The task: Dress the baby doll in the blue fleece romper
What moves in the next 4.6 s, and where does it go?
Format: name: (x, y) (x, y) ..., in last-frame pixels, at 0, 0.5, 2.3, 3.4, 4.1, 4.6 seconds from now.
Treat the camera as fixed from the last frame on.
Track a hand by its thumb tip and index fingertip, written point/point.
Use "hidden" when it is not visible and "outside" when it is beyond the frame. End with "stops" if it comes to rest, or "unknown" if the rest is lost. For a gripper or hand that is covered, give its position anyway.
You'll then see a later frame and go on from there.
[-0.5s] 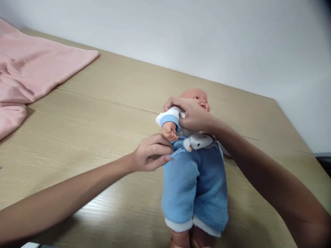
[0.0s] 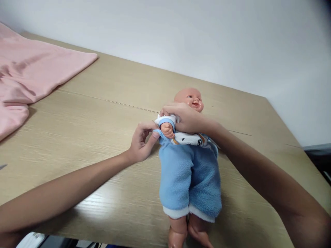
baby doll in white shirt: (189, 138) (189, 137) (185, 136) (185, 136) (182, 139) (188, 136)
left hand: (156, 135)/(156, 133) (161, 120)/(157, 121) (149, 139)/(151, 129) (154, 130)/(152, 121) (217, 140)/(210, 134) (229, 150)/(228, 149)
right hand: (171, 124)/(166, 123) (165, 123)/(159, 124) (177, 112)/(169, 113) (217, 141)/(216, 137) (227, 154)/(232, 143) (225, 139)/(233, 135)

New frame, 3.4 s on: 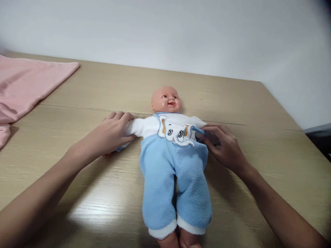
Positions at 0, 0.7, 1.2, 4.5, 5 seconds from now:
left hand: (134, 134)/(133, 124) (202, 135)/(195, 130) (211, 145)/(212, 144) (186, 120)/(194, 119) (192, 121)/(195, 122)
right hand: (202, 137)/(200, 132) (216, 148)/(220, 136) (209, 134)/(215, 129) (213, 141)/(208, 131) (198, 140)/(194, 121)

